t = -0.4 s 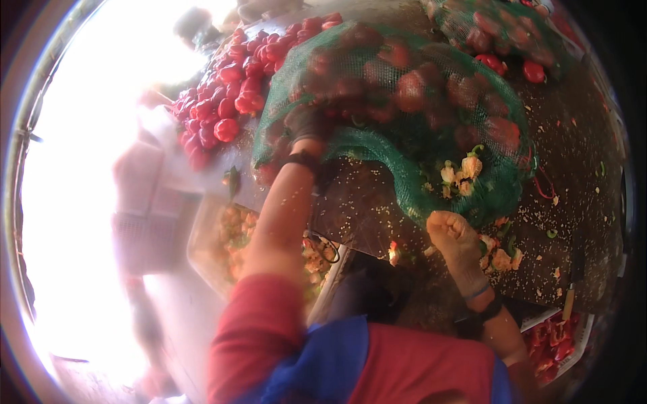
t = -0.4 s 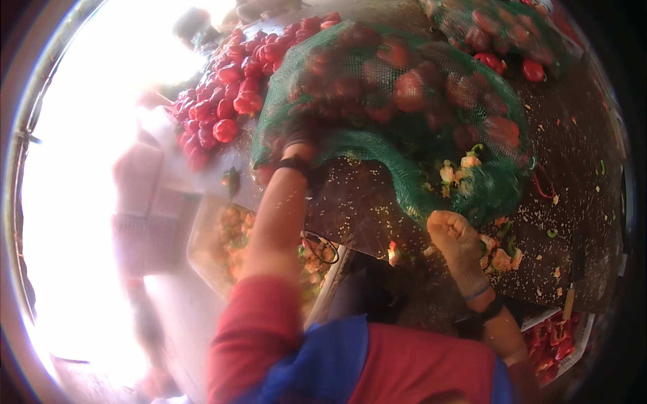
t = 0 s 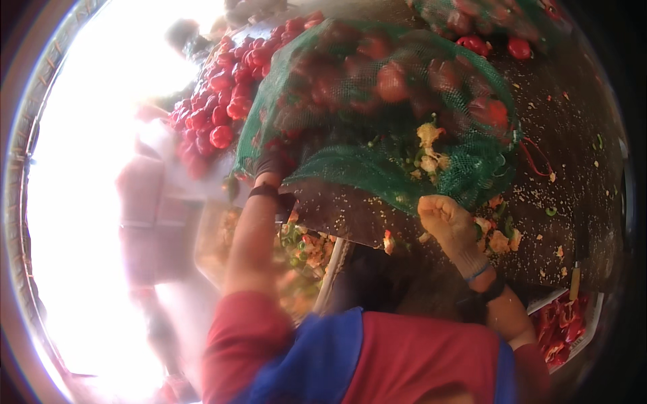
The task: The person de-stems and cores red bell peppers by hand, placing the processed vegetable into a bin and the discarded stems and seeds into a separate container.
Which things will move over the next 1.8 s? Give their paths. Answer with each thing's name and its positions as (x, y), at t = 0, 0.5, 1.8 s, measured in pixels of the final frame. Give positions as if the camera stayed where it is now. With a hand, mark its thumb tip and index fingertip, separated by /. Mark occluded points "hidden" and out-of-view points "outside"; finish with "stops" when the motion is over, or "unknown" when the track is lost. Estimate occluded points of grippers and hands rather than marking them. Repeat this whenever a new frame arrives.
red bell pepper: (282, 159) (471, 215) (477, 231)
green mesh bag of peppers: (379, 104) (412, 117) (412, 117)
left hand: (293, 165)/(289, 148) (463, 250)/(456, 166) (476, 258)/(478, 201)
right hand: (426, 216)/(423, 204) (472, 251)/(484, 186) (470, 257)/(488, 205)

